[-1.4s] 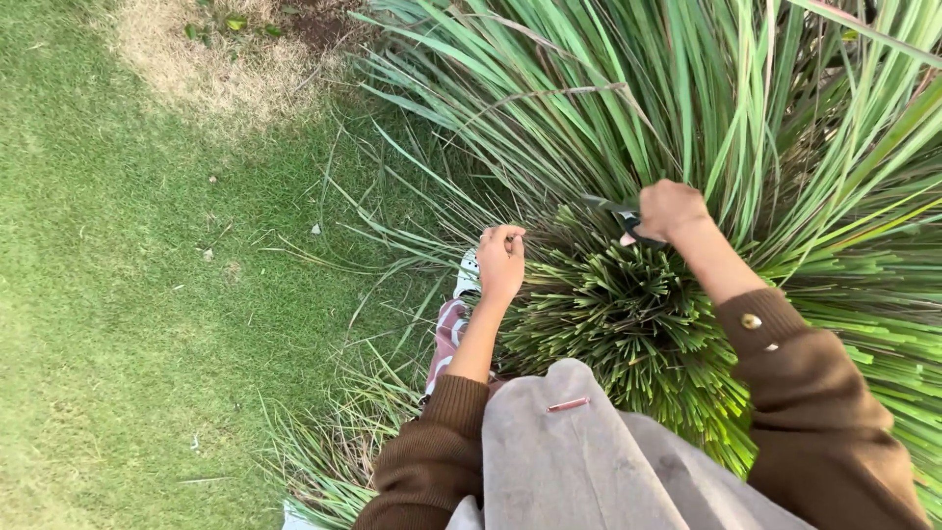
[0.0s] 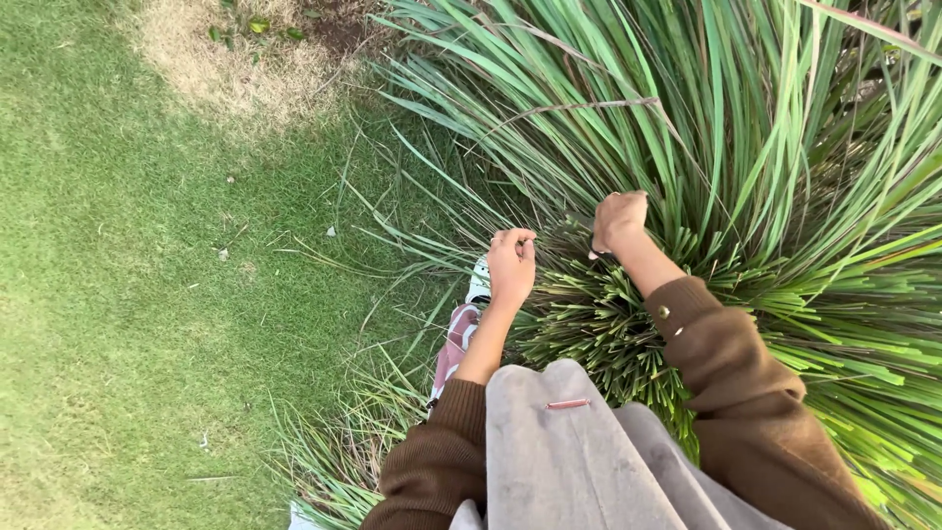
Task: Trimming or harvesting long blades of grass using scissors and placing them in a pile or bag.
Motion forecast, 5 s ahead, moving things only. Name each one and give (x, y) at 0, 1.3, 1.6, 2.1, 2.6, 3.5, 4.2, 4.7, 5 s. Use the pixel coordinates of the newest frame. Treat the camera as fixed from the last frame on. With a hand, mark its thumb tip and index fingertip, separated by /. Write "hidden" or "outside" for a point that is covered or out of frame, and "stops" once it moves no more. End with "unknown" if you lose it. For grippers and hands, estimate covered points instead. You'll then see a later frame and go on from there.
black-handled scissors: (598, 243) (772, 283) (721, 253) (714, 251) (738, 257) (752, 288) (751, 268) (758, 301) (889, 384)
left hand: (531, 241)/(533, 235) (589, 243)/(593, 237) (616, 245)/(617, 239) (621, 242)/(624, 237) (619, 242)/(621, 238) (665, 258)/(670, 254) (708, 216)/(705, 189) (715, 208)/(691, 182) (756, 245)/(681, 181)
right hand: (600, 242)/(621, 222) (755, 320)/(801, 286) (703, 290)/(754, 261) (726, 259)/(742, 257) (756, 281)/(776, 282) (768, 300)/(777, 299) (732, 304)/(778, 289) (747, 338)/(782, 307) (859, 424)/(901, 389)

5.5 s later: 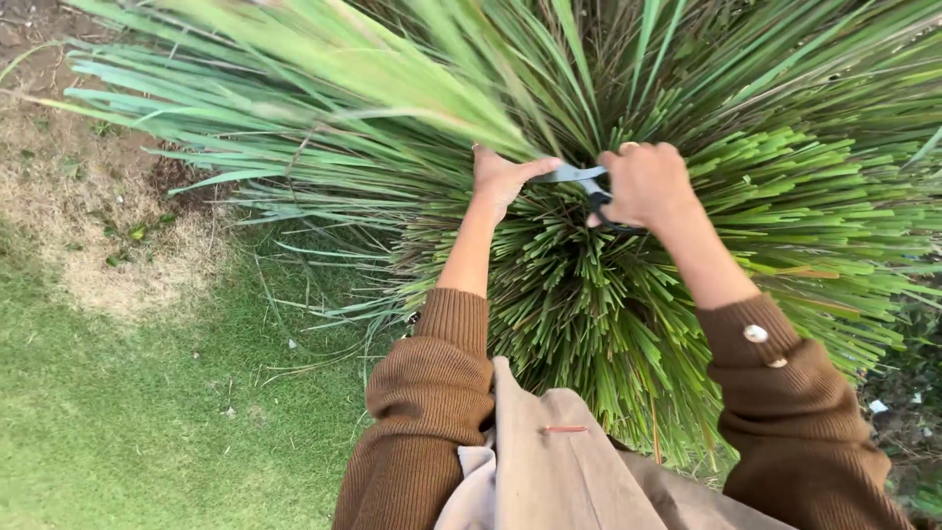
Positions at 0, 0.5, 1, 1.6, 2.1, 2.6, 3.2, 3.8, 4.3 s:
black-handled scissors: (583, 178) (565, 186) (563, 189) (600, 204) (547, 195) (553, 199) (554, 202) (511, 147) (497, 170)
bunch of long green grass blades: (412, 88) (379, 95) (375, 109) (341, 149) (347, 127) (342, 140) (286, 121) (327, 77) (332, 105)
left hand: (554, 162)/(514, 127) (498, 124)/(517, 148) (500, 132)/(515, 150) (467, 157)/(485, 175) (473, 152)/(488, 172) (467, 159)/(486, 177) (413, 169)/(426, 175) (455, 148)/(416, 133) (468, 135)/(460, 132)
right hand: (586, 224)/(612, 168) (591, 192)/(598, 193) (591, 204)/(595, 208) (606, 245)/(634, 203) (559, 231)/(577, 187) (563, 217)/(577, 196) (561, 232)/(576, 201) (528, 153)/(535, 132) (499, 203)/(521, 162)

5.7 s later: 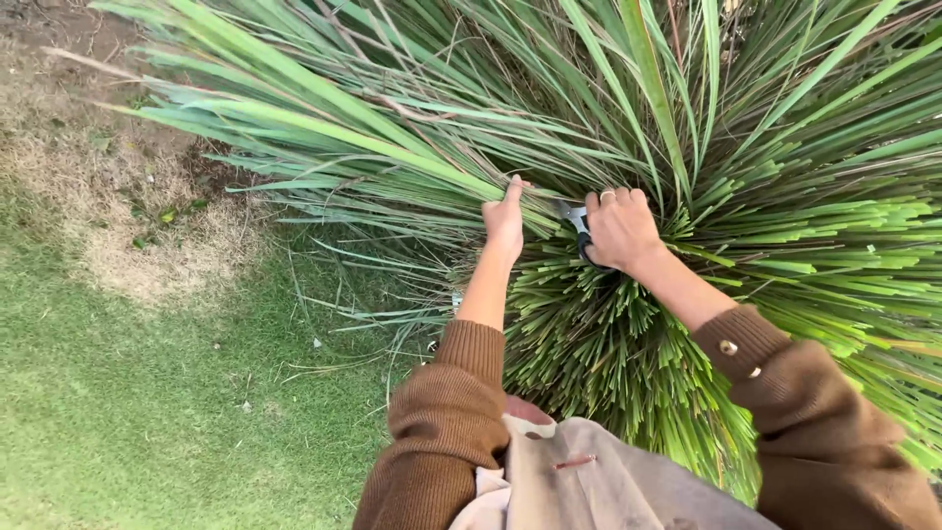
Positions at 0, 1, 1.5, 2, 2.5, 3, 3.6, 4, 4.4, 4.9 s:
black-handled scissors: (575, 216) (565, 229) (588, 242) (603, 227) (563, 228) (583, 206) (555, 228) (566, 227) (543, 230) (542, 237)
bunch of long green grass blades: (390, 141) (395, 145) (395, 145) (394, 158) (381, 143) (361, 137) (404, 119) (397, 137) (385, 145) (386, 154)
left hand: (516, 178)/(528, 186) (506, 186)/(517, 195) (504, 183)/(515, 193) (508, 203)/(516, 213) (504, 193)/(516, 205) (465, 204)/(450, 210) (502, 181)/(495, 195) (507, 207)/(504, 196) (492, 197)/(496, 198) (498, 205)/(500, 207)
right hand: (588, 245)/(602, 206) (587, 241)/(589, 213) (610, 253)/(612, 239) (619, 258)/(634, 225) (581, 239)/(590, 237) (597, 233)/(610, 201) (578, 246)/(579, 225) (590, 244)/(594, 222) (568, 240)/(572, 233) (553, 252)/(563, 224)

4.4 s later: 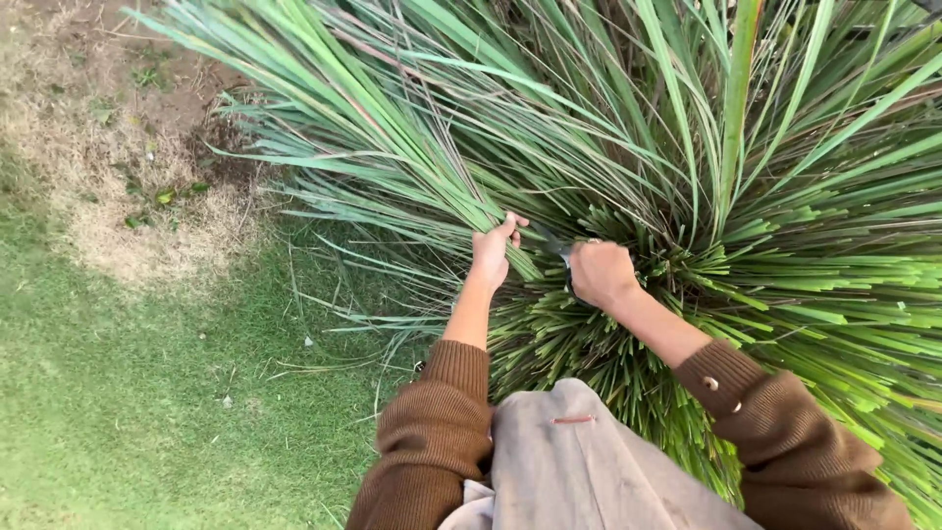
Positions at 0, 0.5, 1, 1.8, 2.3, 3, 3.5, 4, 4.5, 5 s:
black-handled scissors: (562, 252) (562, 260) (566, 267) (440, 391) (414, 506) (424, 499) (466, 485) (496, 500) (505, 498) (544, 440)
bunch of long green grass blades: (408, 152) (407, 161) (399, 147) (313, 336) (302, 465) (321, 463) outside hidden hidden hidden
left hand: (513, 214)/(517, 216) (518, 222)/(520, 224) (492, 200)/(498, 205) (419, 422)/(429, 434) outside outside outside (473, 514)/(450, 510) outside (464, 440)/(453, 426)
right hand: (587, 265)/(592, 258) (573, 276)/(586, 248) (586, 275)/(593, 271) (431, 426)/(442, 377) outside/(414, 485) outside/(418, 474) (475, 513)/(489, 464) (504, 528)/(501, 489) (515, 527)/(505, 484) (533, 458)/(537, 443)

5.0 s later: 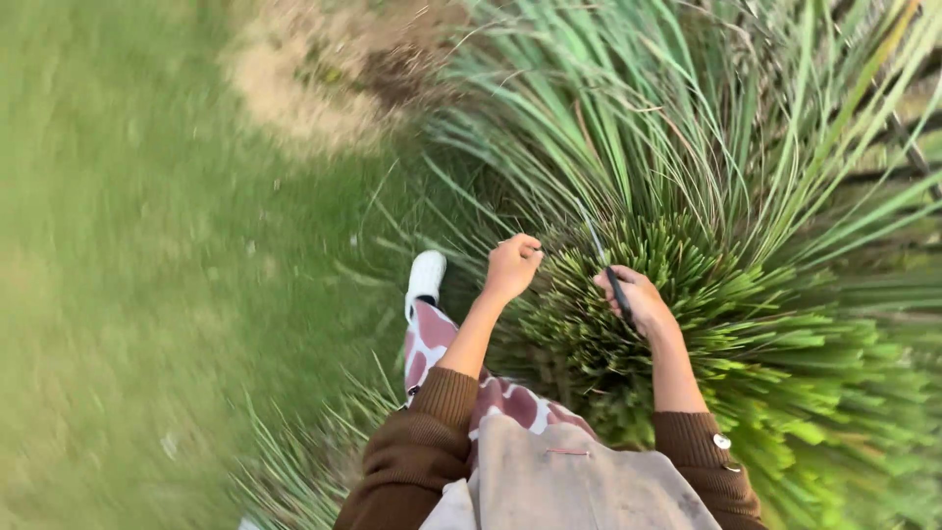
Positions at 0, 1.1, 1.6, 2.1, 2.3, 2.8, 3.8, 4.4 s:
black-handled scissors: (608, 269) (606, 234) (592, 229) (592, 218) (590, 217) (594, 211) (584, 238) (584, 226)
bunch of long blue-green grass blades: hidden hidden (512, 123) (489, 134) (499, 131) (489, 136) (555, 182) (551, 197)
left hand: (541, 255)/(535, 246) (598, 185)/(620, 172) (573, 191)/(579, 185) (580, 189)/(578, 187) (568, 185)/(576, 183) (566, 192)/(569, 192) (575, 209)/(572, 204) (567, 217)/(567, 213)
right hand: (595, 277)/(596, 278) (608, 231)/(590, 236) (595, 218)/(576, 231) (600, 206)/(573, 217) (595, 206)/(573, 217) (606, 195)/(576, 209) (581, 226)/(564, 244) (590, 210)/(565, 227)

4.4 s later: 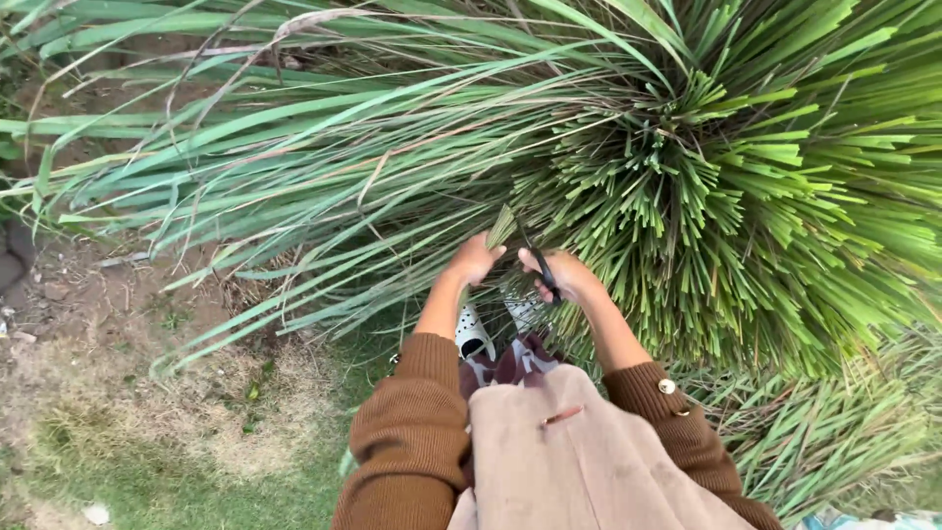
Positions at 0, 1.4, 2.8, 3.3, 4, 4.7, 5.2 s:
black-handled scissors: (536, 256) (538, 288) (557, 325) (528, 308) (521, 345) (505, 310) (503, 285)
bunch of long blue-green grass blades: (474, 258) (462, 248) (475, 275) (429, 284) (433, 279) (448, 246) (434, 254)
left hand: (507, 247)/(498, 236) (477, 248)/(468, 250) (504, 258)/(499, 264) (467, 268)/(455, 261) (444, 274)/(443, 273) (474, 232)/(478, 227) (491, 227)/(492, 237)
right hand: (520, 250)/(526, 274) (531, 291)/(529, 304) (547, 336)/(539, 332) (514, 314)/(517, 321) (503, 354)/(507, 349) (482, 322)/(495, 316) (490, 283)/(487, 293)

